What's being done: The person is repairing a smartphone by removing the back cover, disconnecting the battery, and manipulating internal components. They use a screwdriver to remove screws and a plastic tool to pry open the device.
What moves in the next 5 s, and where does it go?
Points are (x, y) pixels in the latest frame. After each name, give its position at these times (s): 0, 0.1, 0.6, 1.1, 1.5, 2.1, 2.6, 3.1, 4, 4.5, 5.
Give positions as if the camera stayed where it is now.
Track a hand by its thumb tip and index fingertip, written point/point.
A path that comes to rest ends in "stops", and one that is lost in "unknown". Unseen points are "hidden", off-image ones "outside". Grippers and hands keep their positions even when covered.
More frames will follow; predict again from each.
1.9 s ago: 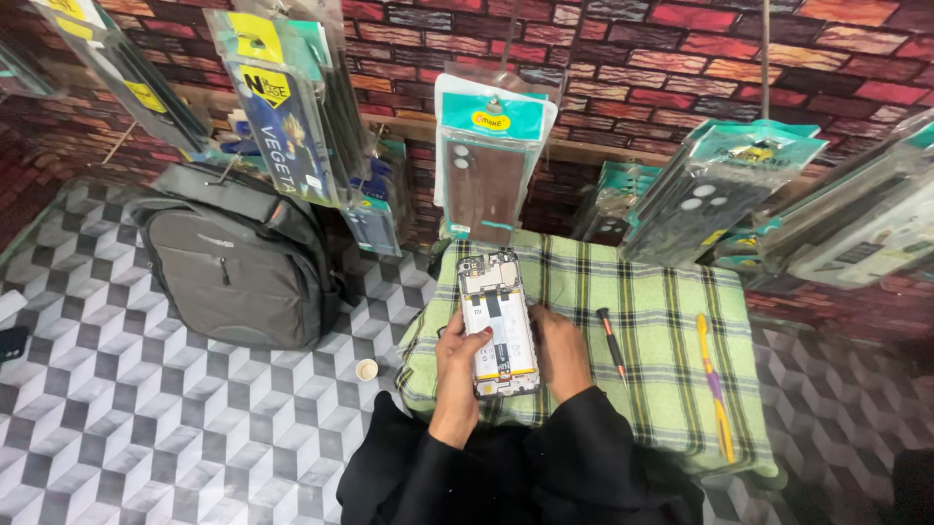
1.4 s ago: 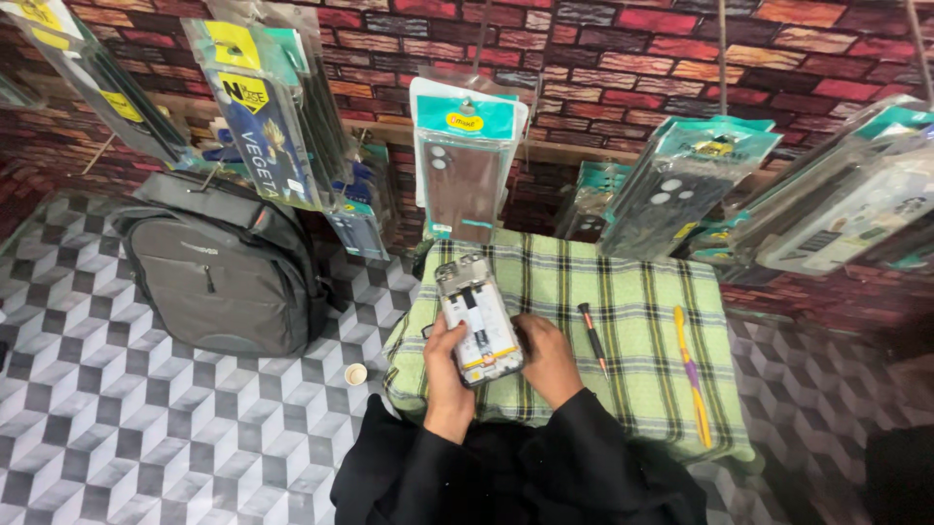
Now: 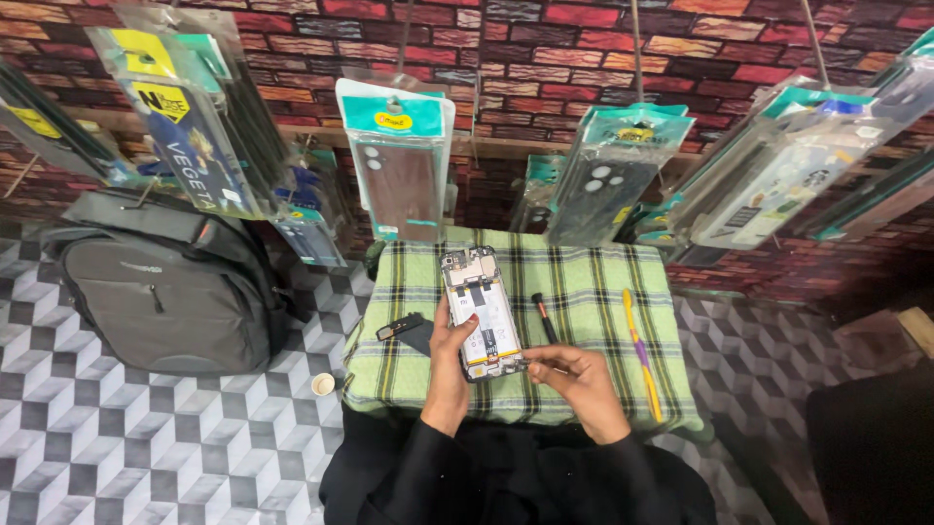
opened smartphone with exposed internals: (483, 314) (487, 314) (488, 318) (489, 320) (489, 315) (498, 311) stops
left hand: (473, 320)/(462, 285) (479, 322)/(467, 287) (480, 324)/(467, 293) (485, 344)/(467, 295) (495, 365)/(457, 292) (519, 374)/(467, 287) stops
right hand: (534, 369)/(527, 352) (538, 369)/(531, 353) (528, 377)/(532, 339) (521, 381)/(522, 334) (530, 372)/(526, 328) (538, 368)/(536, 326) (543, 369)/(539, 327) (545, 376)/(540, 324) (532, 372)/(538, 331) stops

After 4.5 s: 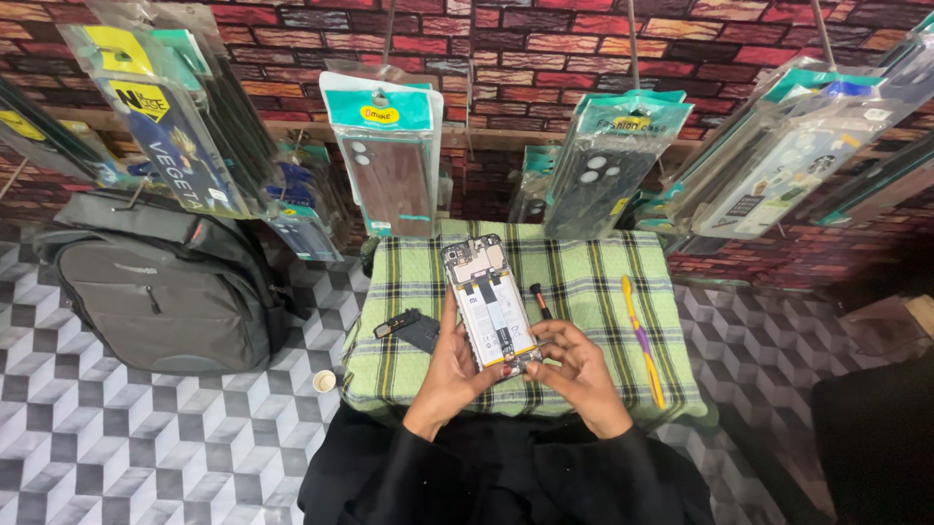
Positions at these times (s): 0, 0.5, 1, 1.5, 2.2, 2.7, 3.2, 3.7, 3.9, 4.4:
opened smartphone with exposed internals: (490, 303) (494, 303) (493, 307) (497, 305) (495, 304) (498, 302) (497, 305) (497, 307) (495, 311) (524, 334)
left hand: (507, 373)/(455, 283) (512, 376)/(459, 284) (507, 368)/(458, 283) (512, 372)/(461, 283) (512, 372)/(458, 284) (515, 368)/(459, 285) (516, 364)/(465, 285) (502, 376)/(458, 285) (502, 379)/(460, 287) (514, 394)/(497, 304)
right hand: (529, 368)/(531, 332) (534, 364)/(534, 331) (535, 365)/(536, 333) (541, 363)/(542, 333) (548, 359)/(546, 334) (545, 361)/(546, 330) (531, 366)/(532, 340) (523, 370)/(524, 342) (532, 359)/(526, 338) (568, 324)/(557, 307)

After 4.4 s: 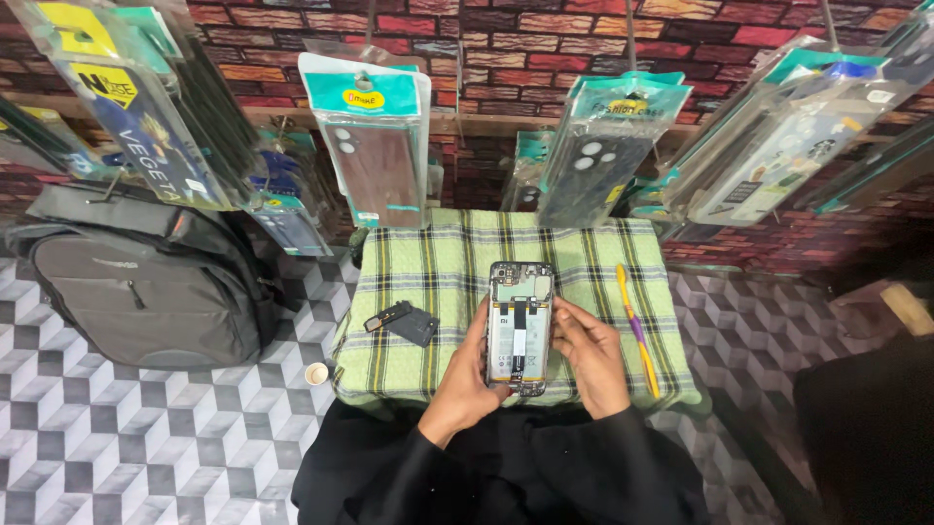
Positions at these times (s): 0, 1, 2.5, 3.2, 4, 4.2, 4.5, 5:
right hand: (563, 315)/(551, 298) (562, 312)/(561, 306) (565, 311)/(560, 299) (566, 315)/(560, 300) (569, 313)/(564, 301) stops

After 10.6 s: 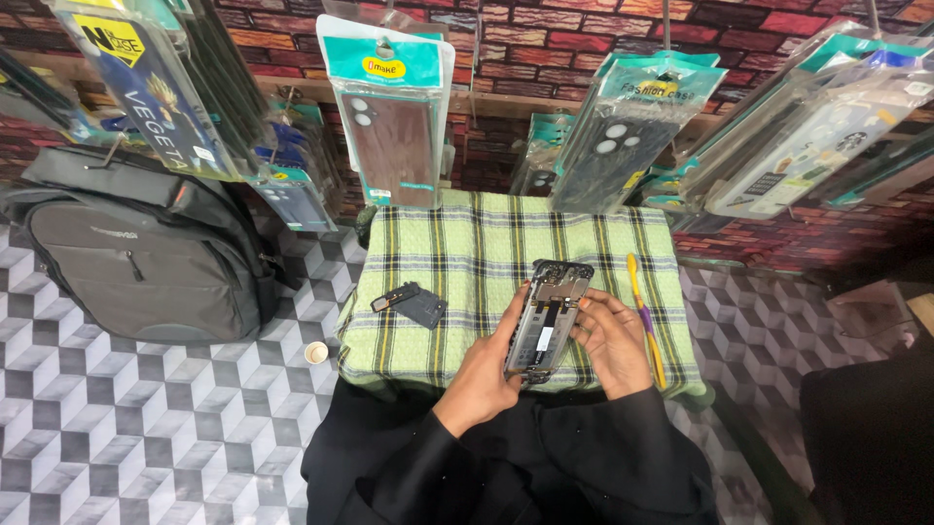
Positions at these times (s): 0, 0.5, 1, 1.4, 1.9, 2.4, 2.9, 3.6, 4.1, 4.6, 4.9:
opened smartphone with exposed internals: (547, 321) (548, 323) (548, 323) (549, 322) (548, 321) (547, 320) (554, 320) (517, 328) stops
left hand: (513, 379)/(520, 280) (512, 379)/(522, 279) (514, 378)/(519, 281) (517, 378)/(519, 281) (517, 379)/(521, 279) (517, 378)/(520, 278) (549, 379)/(524, 293) (519, 315)/(514, 302) (514, 320)/(508, 315) stops
right hand: (587, 303)/(583, 292) (589, 305)/(587, 295) (586, 306)/(585, 297) (588, 305)/(584, 295) (590, 304)/(584, 297) (586, 306)/(582, 292) (578, 301)/(585, 285) (552, 309)/(554, 294) (546, 312)/(547, 287) (552, 305)/(547, 297) (554, 304)/(557, 289)

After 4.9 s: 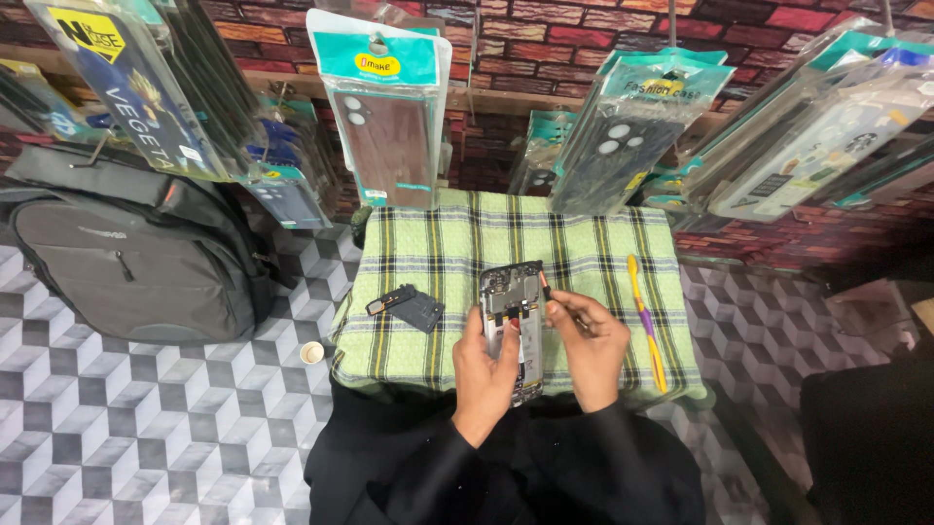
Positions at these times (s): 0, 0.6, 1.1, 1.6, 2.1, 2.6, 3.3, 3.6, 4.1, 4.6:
left hand: (514, 325)/(508, 318) (516, 327)/(504, 324) (518, 328)/(506, 326) (517, 329)/(506, 325) (516, 328)/(508, 321) (517, 329)/(506, 321) (516, 331)/(505, 326) (520, 335)/(509, 328) (526, 337)/(515, 326) (529, 340)/(517, 329)

